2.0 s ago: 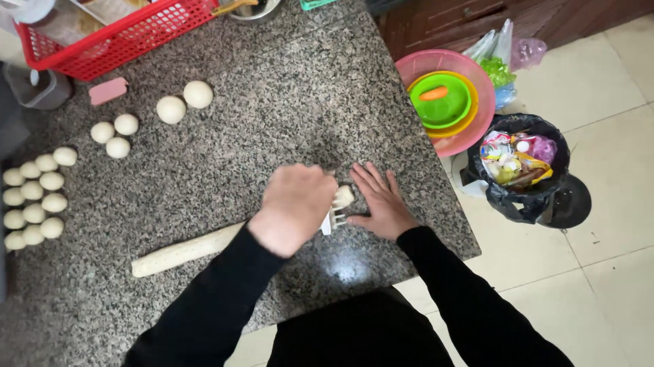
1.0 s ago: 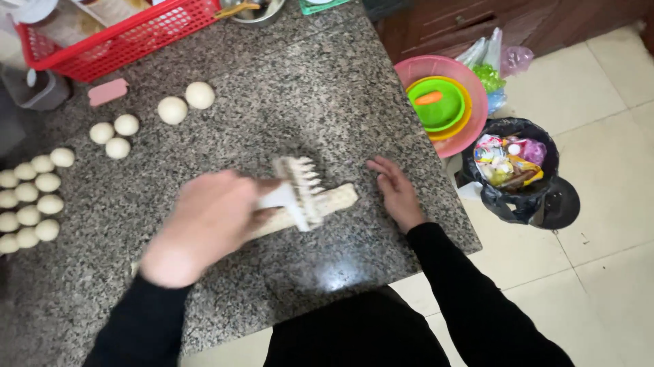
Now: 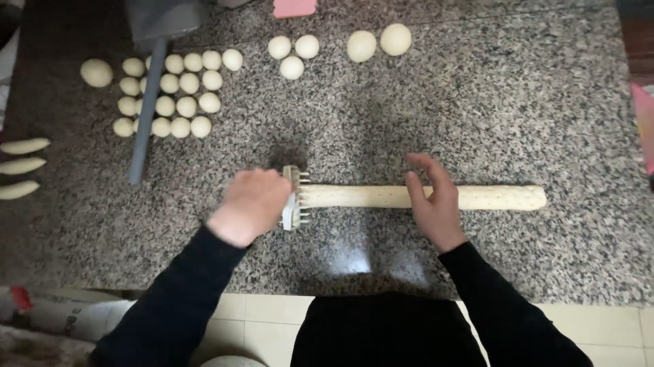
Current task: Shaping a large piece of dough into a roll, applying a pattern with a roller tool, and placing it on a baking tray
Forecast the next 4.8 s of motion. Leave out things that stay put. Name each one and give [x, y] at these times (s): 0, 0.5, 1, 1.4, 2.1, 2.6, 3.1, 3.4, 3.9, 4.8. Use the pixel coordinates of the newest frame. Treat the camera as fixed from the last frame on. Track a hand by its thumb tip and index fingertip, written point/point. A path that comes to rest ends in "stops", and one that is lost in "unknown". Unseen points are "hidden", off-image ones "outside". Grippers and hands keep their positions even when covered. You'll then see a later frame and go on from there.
white spiked dough roller: [292, 197] [312, 196] [355, 186] [390, 189] [458, 211] [486, 215] [521, 221] [583, 209] [559, 217] [273, 198]
left hand: [274, 200]/[274, 206] [294, 192]/[294, 199] [326, 202]/[321, 205] [366, 198]/[361, 195] [446, 209]/[438, 212] [470, 198]/[465, 200] [519, 193]/[513, 203] [565, 197]/[559, 212] [554, 196]/[547, 199] [244, 209]/[246, 215]
right hand: [414, 172]/[411, 154] [445, 181]/[444, 165] [476, 184]/[474, 170] [514, 188]/[512, 174] [561, 200]/[565, 187] [558, 204]/[574, 188] [561, 203]/[565, 187] [564, 204]/[565, 189] [595, 207]/[578, 193] [552, 205]/[561, 190]

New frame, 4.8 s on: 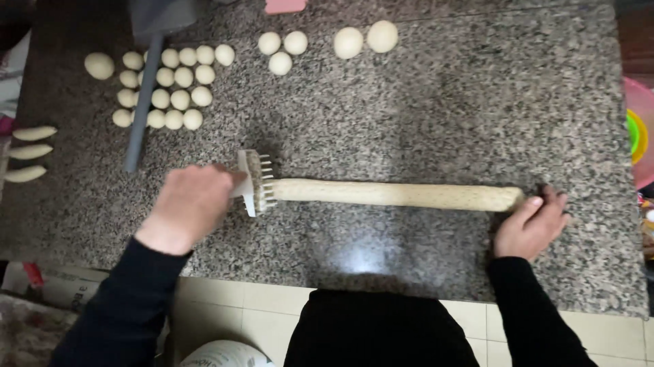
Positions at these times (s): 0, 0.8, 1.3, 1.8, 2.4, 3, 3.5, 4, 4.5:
white spiked dough roller: [251, 183] [271, 177] [308, 178] [350, 189] [392, 197] [476, 182] [525, 181] [558, 200] [559, 214]
left hand: [221, 193]/[224, 199] [239, 198]/[236, 202] [290, 186]/[282, 189] [324, 183]/[323, 196] [374, 176]/[371, 189] [439, 181]/[435, 200] [487, 185]/[479, 205] [538, 189]/[525, 206] [553, 192]/[544, 195]
right hand: [536, 203]/[548, 188] [520, 202]/[533, 187] [520, 203]/[539, 189] [521, 200]/[539, 188] [518, 200]/[535, 187] [535, 205]/[553, 188] [547, 206]/[550, 191] [542, 209]/[546, 195] [570, 214]/[574, 192]

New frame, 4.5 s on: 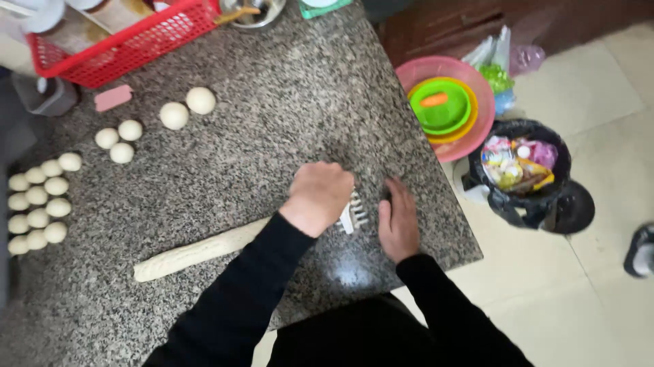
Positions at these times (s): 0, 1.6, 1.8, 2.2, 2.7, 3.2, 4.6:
white spiked dough roller: [350, 212] [17, 111] [27, 112] stops
long dough roll: [245, 236] [245, 236] [245, 236] [245, 236] [153, 262] [203, 251] [150, 255]
left hand: [336, 197]/[334, 201] [38, 120]/[13, 121] [11, 134]/outside [117, 220]/[118, 205] [146, 272]/[125, 249] [183, 280]/[172, 256] [172, 258]/[170, 242]

